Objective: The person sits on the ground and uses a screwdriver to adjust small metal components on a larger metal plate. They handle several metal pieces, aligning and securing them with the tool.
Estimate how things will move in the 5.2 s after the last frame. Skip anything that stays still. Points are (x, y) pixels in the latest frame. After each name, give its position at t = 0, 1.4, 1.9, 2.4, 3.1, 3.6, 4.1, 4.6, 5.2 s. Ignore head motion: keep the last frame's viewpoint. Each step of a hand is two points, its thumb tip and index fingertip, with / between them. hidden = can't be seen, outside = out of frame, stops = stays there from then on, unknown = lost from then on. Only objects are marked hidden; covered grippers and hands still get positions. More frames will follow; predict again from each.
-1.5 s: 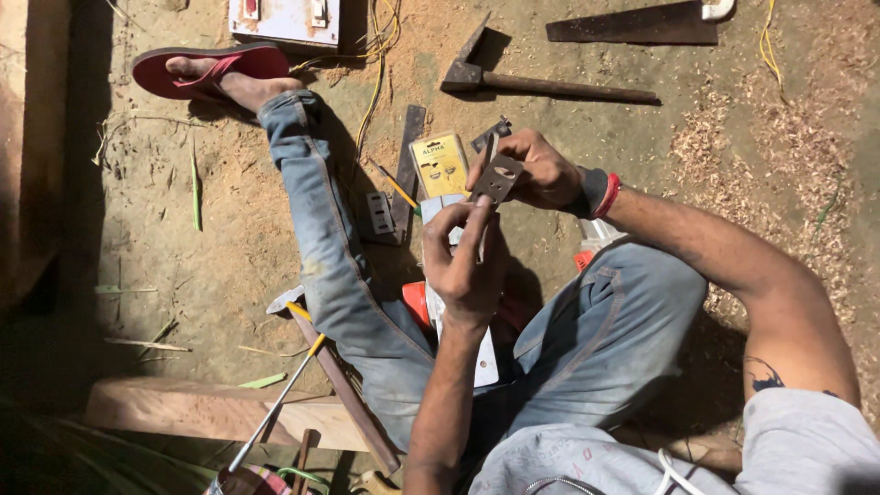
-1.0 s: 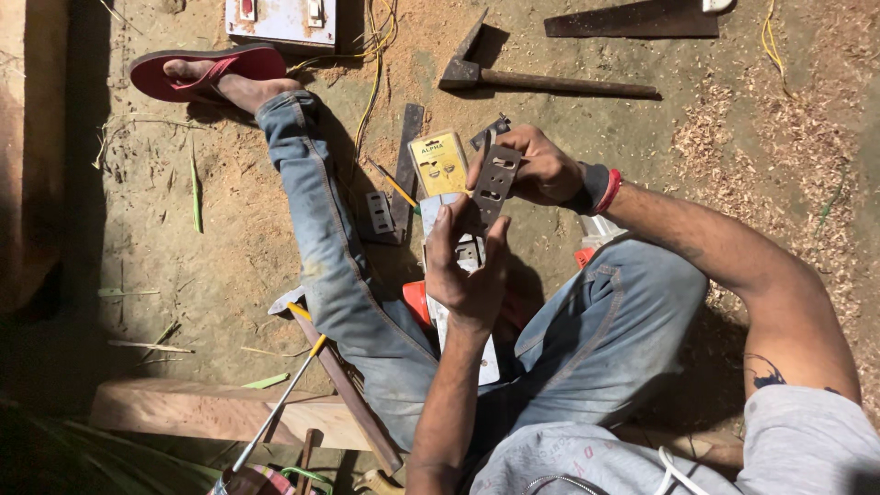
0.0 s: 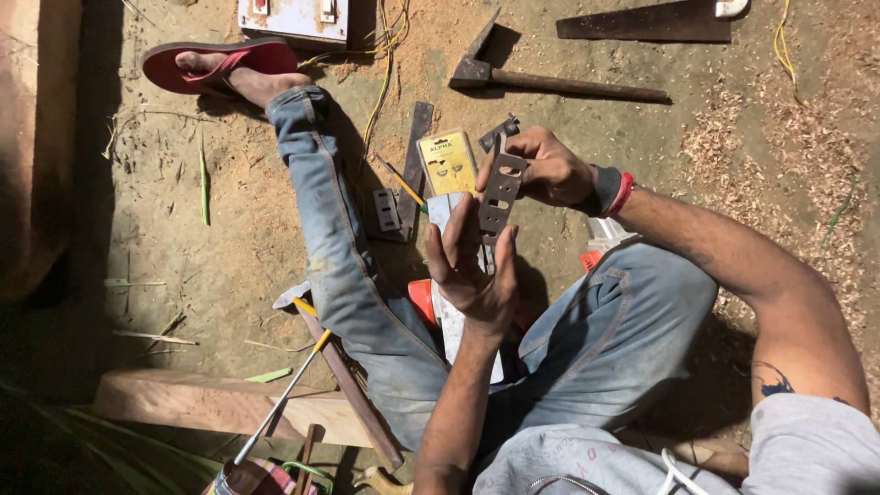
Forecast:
slotted metal planer blade plate: (500, 191) (400, 205) (449, 190) (457, 181) (453, 174) (457, 172) (461, 174) (456, 159) (472, 104)
left hand: (512, 235)/(432, 231) (405, 202)/(409, 201) (447, 197)/(443, 182) (466, 205)/(445, 174) (461, 198)/(439, 169) (465, 203)/(442, 169) (465, 204)/(444, 169) (458, 187)/(442, 159) (444, 163)/(442, 145)
right hand: (513, 179)/(489, 181) (466, 182)/(477, 177) (466, 192)/(483, 188) (469, 192)/(468, 189) (467, 176)/(459, 178) (465, 172)/(459, 177) (470, 173)/(465, 177) (465, 165)/(455, 163) (482, 104)/(480, 116)

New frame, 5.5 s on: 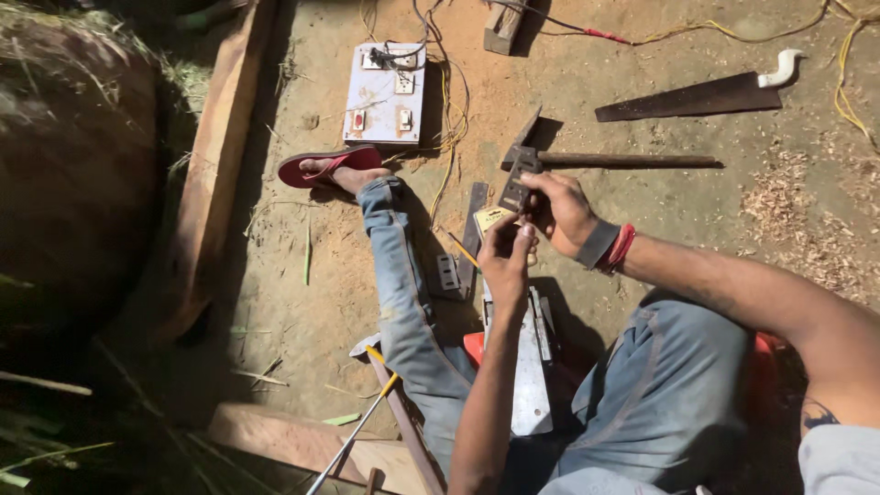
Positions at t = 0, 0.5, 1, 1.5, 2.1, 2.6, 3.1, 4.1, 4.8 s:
slotted metal planer blade plate: (520, 180) (525, 184) (535, 174) (533, 173) (533, 176) (546, 173) (569, 165) (547, 176) (540, 188)
left hand: (524, 231)/(514, 218) (534, 204)/(517, 202) (545, 195)/(531, 197) (561, 215)/(554, 205) (530, 228)/(526, 220) (395, 228)/(384, 196) (280, 228)/(263, 207) (359, 257)/(357, 255) (481, 224)/(452, 187)
right hand: (529, 179)/(527, 189) (535, 179)/(530, 186) (546, 165)/(539, 168) (543, 164)/(544, 180) (541, 166)/(541, 176) (554, 162)/(554, 172) (577, 155)/(575, 163) (553, 163)/(557, 177) (542, 178)/(542, 188)

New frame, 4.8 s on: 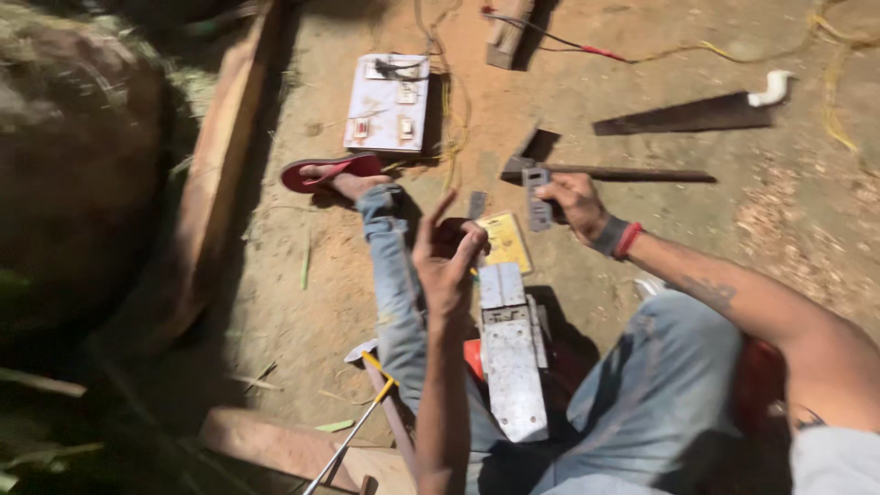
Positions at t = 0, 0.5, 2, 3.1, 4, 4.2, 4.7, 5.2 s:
slotted metal planer blade plate: (538, 198) (536, 199) (524, 224) stops
left hand: (479, 231)/(452, 195) (563, 329)/(557, 312) (462, 199)/(455, 194) (382, 202)/(376, 197) (348, 253)/(345, 248) (349, 245)/(346, 238) (474, 246)/(471, 241) (487, 242)/(484, 236)
right hand: (540, 188)/(539, 199) (537, 190)/(539, 202) (523, 222)/(517, 219) stops

